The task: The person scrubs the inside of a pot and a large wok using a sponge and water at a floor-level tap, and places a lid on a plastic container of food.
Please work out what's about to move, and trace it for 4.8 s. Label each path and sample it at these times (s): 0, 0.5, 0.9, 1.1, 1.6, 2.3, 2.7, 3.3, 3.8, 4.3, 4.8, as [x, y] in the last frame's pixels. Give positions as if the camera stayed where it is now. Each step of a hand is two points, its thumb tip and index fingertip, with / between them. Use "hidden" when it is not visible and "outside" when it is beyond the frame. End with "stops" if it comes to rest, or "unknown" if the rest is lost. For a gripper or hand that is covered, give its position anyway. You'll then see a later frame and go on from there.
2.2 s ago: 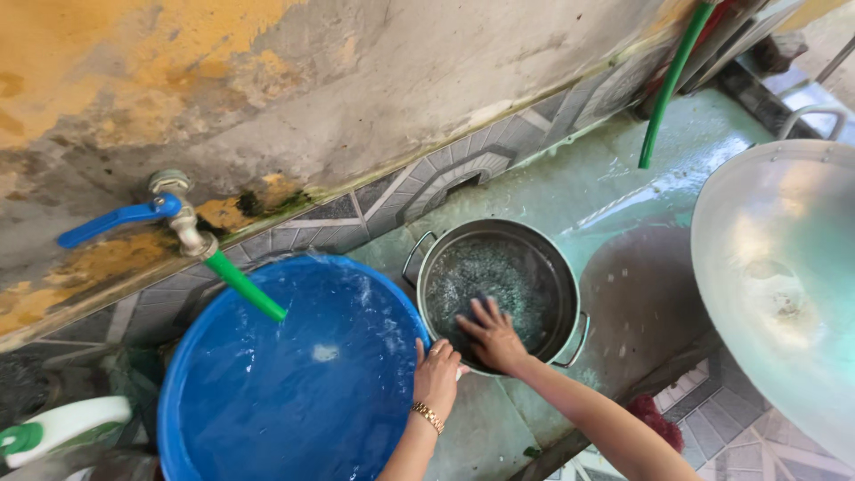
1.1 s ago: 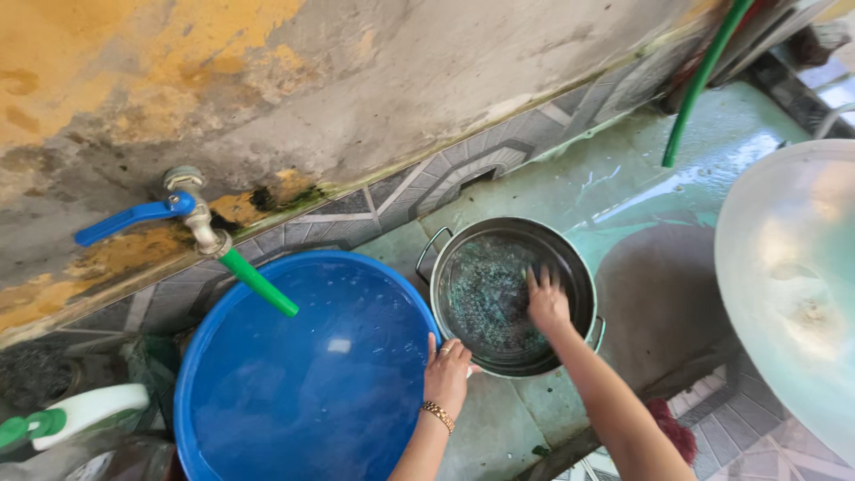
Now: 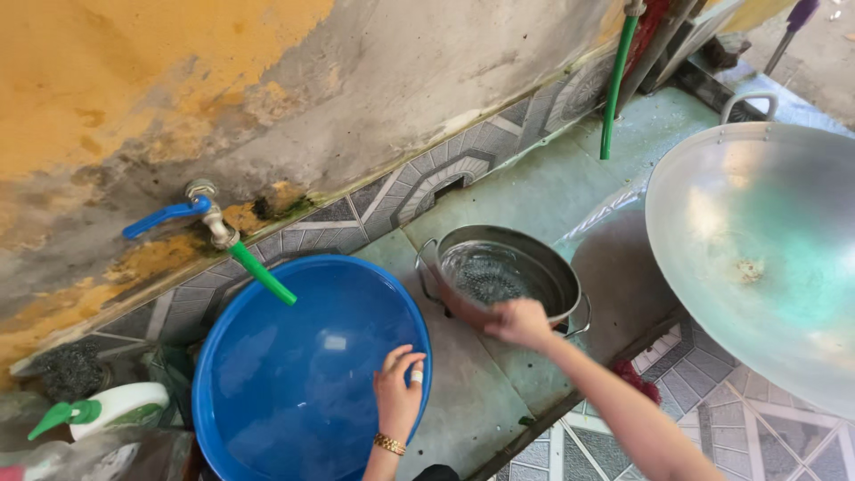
copper-colored pot with handles: [505, 283] [532, 301] [441, 345] [335, 410] outside outside [256, 461] [280, 413] [303, 374] [304, 375] [296, 379]
dark sponge with green edge: hidden hidden hidden hidden outside [290, 397] stops
blue tap lever: [166, 215] [166, 215] [166, 215] [166, 215] [166, 215] [166, 215] [166, 215] [166, 215] [166, 215] [208, 218] [202, 218]
left hand: [421, 367]/[423, 361] [409, 367]/[412, 357] [279, 340]/[315, 339] [218, 381]/[245, 399] outside outside [124, 436]/[117, 460] [150, 407]/[162, 420] [173, 289]/[129, 263] [205, 239]/[211, 248] [211, 238]/[212, 252]
right hand: [490, 330]/[494, 315] [593, 302]/[583, 282] [475, 402]/[484, 375] outside/[440, 465] outside outside [370, 452]/[358, 463] [374, 411]/[365, 434] [393, 400]/[409, 367] [393, 396]/[407, 362] [386, 398]/[398, 358]

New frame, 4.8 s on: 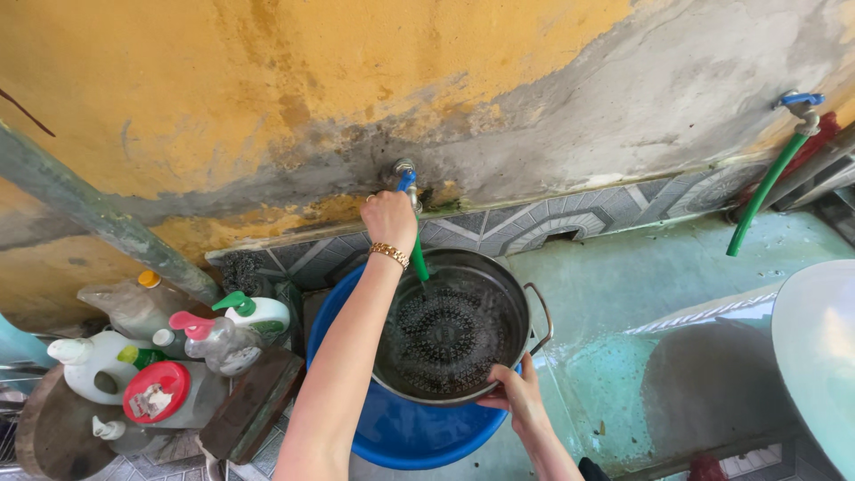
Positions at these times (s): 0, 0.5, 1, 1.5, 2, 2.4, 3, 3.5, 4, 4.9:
copper-colored pot with handles: [449, 326] [437, 333] [438, 349] [414, 375] [455, 339] [432, 383] [456, 383] outside outside outside
blue tap lever: [405, 183] [406, 185] [390, 164] [390, 164] [390, 164] [390, 164] [390, 164] hidden hidden hidden
left hand: [404, 200]/[398, 210] [394, 202]/[391, 198] [361, 246]/[339, 237] [345, 367]/[335, 361] [380, 326]/[354, 306] [398, 324]/[374, 321] outside/[441, 422] outside outside outside
right hand: [494, 374]/[505, 348] [487, 381]/[494, 353] [502, 402]/[501, 384] [481, 421]/[493, 386] [511, 391]/[514, 365] [487, 405]/[481, 402] [447, 353]/[432, 349] [318, 426]/[313, 400] outside outside

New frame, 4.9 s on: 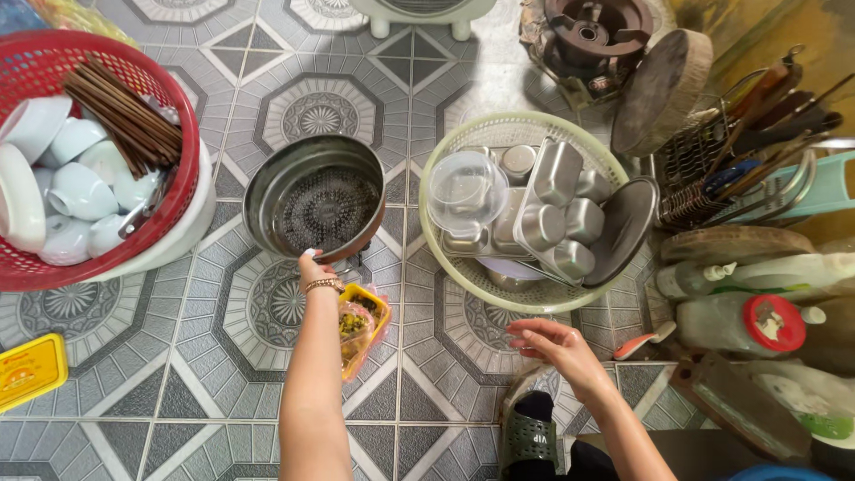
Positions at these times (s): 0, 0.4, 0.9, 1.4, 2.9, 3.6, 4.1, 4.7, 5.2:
copper-colored pot with handles: [315, 198] [332, 188] [346, 224] stops
yellow plastic lid: [27, 371] [27, 371] [27, 371] [27, 371] [27, 371] outside [311, 384] [330, 380] [348, 375]
yellow plastic food container: [358, 327] [358, 327] [370, 335] [356, 361] [356, 361] [356, 361] [355, 372] [346, 355] [353, 381]
thin pink plastic bag: [370, 351] [370, 351] [346, 397] [288, 406] [313, 424] stops
left hand: [314, 247]/[316, 259] [329, 243]/[326, 252] [339, 368]/[329, 352] [287, 409]/[280, 390] [290, 454]/[247, 427] outside [314, 423]/[299, 416] [333, 424]/[338, 420] [339, 420]/[347, 423]
right hand: [525, 331]/[511, 325] [496, 328]/[483, 324] [435, 318]/[426, 316] [435, 340]/[432, 338] [424, 361]/[417, 361] [417, 395]/[411, 395] [384, 356]/[372, 338] [375, 363]/[353, 343] [383, 353]/[381, 336]

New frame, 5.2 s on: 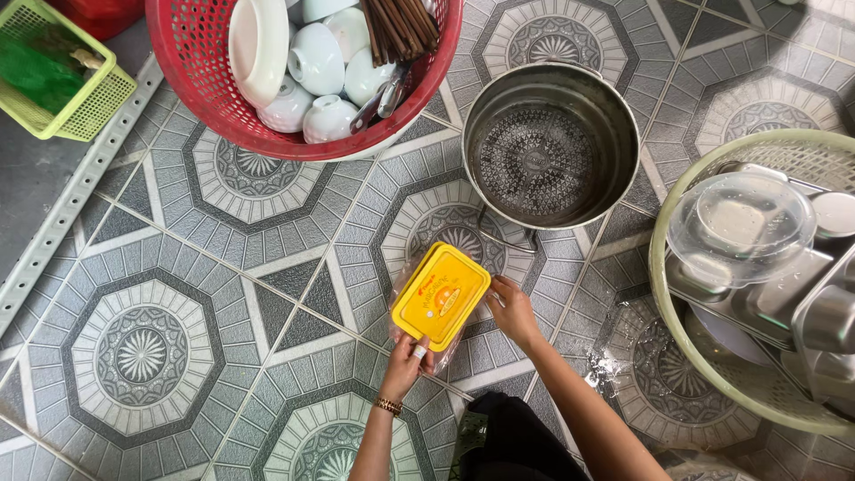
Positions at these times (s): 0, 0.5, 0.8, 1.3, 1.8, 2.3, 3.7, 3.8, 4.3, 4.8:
yellow plastic lid: [440, 297] [431, 307] [432, 309] [446, 318] [458, 305] [442, 311] [432, 331] [435, 324] [428, 310] [443, 300]
yellow plastic food container: [449, 307] [441, 318] [443, 319] [448, 329] [456, 315] [438, 322] [434, 341] [435, 336] [433, 325] [443, 324]
thin pink plastic bag: [438, 351] [438, 351] [438, 351] [395, 298] [384, 294] [483, 311] [474, 324] [473, 320] [478, 299] [456, 299]
left hand: [426, 337]/[429, 343] [420, 342]/[399, 332] [422, 339]/[377, 312] [415, 336]/[370, 295] [447, 333]/[444, 284] [446, 348]/[474, 282] [430, 365]/[447, 317] [430, 355]/[452, 308] [418, 339]/[415, 304] [373, 306]/[373, 305]
right hand: [489, 296]/[493, 279] [473, 298]/[469, 266] [474, 296]/[471, 269] [492, 323]/[491, 312] [493, 314]/[487, 309] [500, 308]/[493, 300] [490, 327]/[475, 300] [486, 320]/[472, 294] [509, 282]/[492, 267] [501, 248]/[488, 232]

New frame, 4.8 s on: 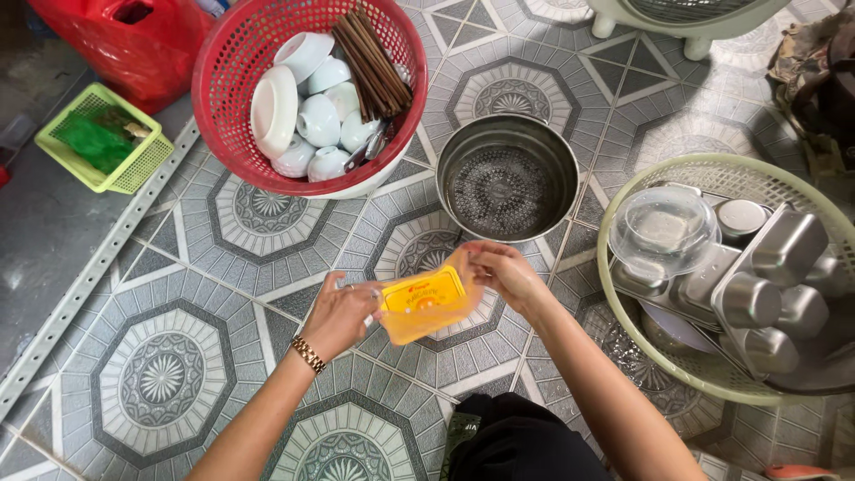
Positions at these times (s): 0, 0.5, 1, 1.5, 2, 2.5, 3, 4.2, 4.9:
yellow plastic lid: [422, 297] [434, 279] [430, 300] hidden hidden hidden hidden hidden hidden
yellow plastic food container: [426, 319] [437, 296] [429, 315] hidden hidden hidden hidden hidden hidden
thin pink plastic bag: [434, 297] [458, 276] [449, 277] hidden hidden hidden hidden hidden hidden
left hand: [371, 315]/[372, 315] [426, 261]/[440, 236] [782, 392]/[820, 376] outside outside outside outside outside outside
right hand: [471, 258]/[462, 248] [549, 268]/[540, 252] outside outside outside outside outside outside outside

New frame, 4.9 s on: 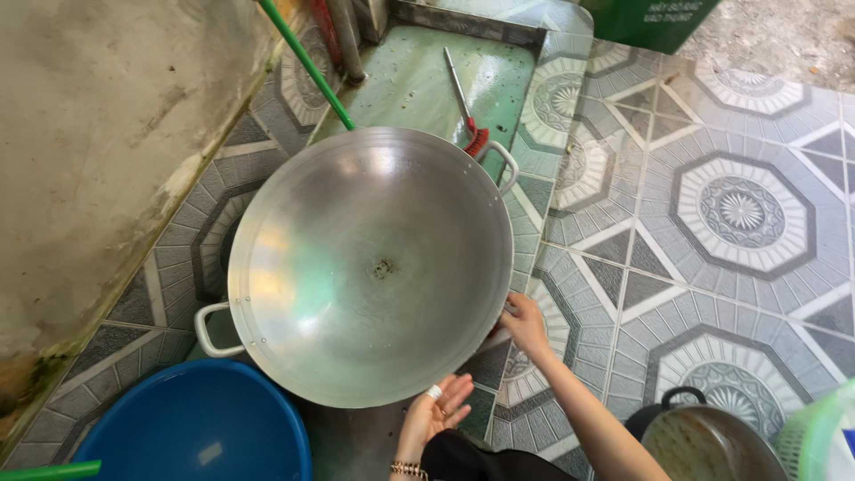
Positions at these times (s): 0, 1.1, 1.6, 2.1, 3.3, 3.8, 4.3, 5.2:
large aluminum wok: [371, 267] [382, 326] stops
red mesh scrubber: hidden [519, 379] [556, 381] [490, 434] outside [302, 436] [309, 421] [332, 388]
left hand: [437, 384]/[451, 374] [520, 382]/[508, 356] [560, 389]/[549, 354] [480, 458]/[473, 424] outside outside outside outside
right hand: [501, 311]/[500, 296] [529, 392]/[528, 389] [576, 401]/[567, 389] [513, 380]/[487, 374] outside [284, 438]/[274, 420] [303, 380]/[290, 409] [320, 374]/[314, 374]

